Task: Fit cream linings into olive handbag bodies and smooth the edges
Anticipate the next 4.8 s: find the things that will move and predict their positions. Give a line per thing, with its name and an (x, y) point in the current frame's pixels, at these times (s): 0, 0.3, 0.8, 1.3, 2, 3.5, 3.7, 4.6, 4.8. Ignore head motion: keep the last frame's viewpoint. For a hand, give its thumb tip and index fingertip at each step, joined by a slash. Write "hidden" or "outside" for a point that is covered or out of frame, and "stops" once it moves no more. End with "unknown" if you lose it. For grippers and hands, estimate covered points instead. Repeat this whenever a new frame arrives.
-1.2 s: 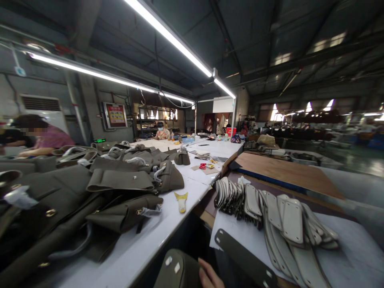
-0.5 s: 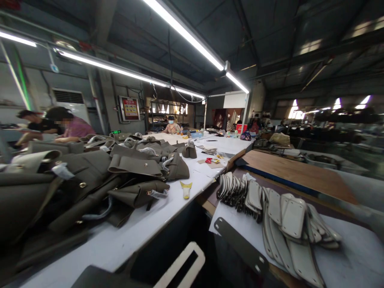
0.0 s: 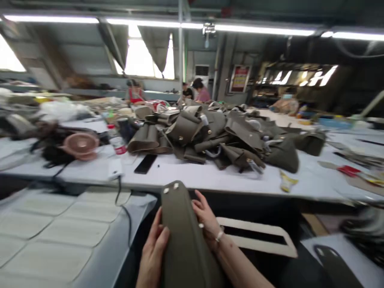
olive base panel with two studs: (183, 238) (188, 274) (196, 273) (199, 274) (194, 283) (197, 276) (198, 273) (195, 276) (193, 279)
olive handbag body: (207, 260) (202, 272) outside outside outside outside outside outside outside
right hand: (189, 200)/(189, 194) (194, 236)/(190, 226) (204, 241)/(196, 235) (203, 243)/(204, 222) (201, 252)/(200, 227) unknown

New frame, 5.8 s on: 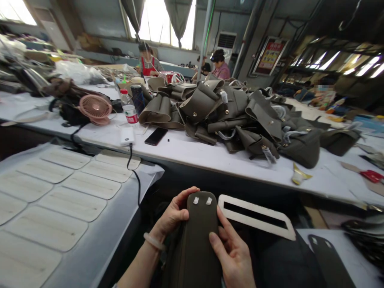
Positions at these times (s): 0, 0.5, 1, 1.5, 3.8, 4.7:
olive handbag body: (183, 258) (183, 259) (183, 255) (189, 257) (200, 272) (199, 255)
left hand: (189, 215)/(196, 190) (190, 216)/(197, 191) (190, 195)/(202, 194) (204, 204)/(199, 200) (218, 205)/(214, 201) (207, 198)/(207, 192)
right hand: (213, 231)/(216, 208) (213, 237)/(213, 217) (210, 204)/(206, 196) (217, 244)/(205, 239) unknown

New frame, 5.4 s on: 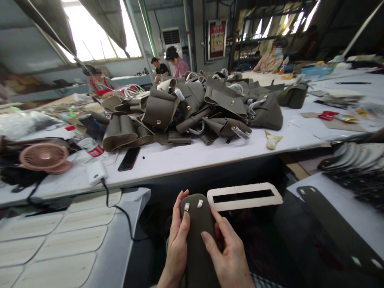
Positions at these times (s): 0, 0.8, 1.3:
olive handbag body: (195, 262) (198, 258) (195, 246)
left hand: (185, 209)/(183, 193) (187, 217)/(182, 197) (190, 220)/(188, 203)
right hand: (207, 231)/(208, 207) (206, 217)/(210, 201) (208, 212)/(212, 197)

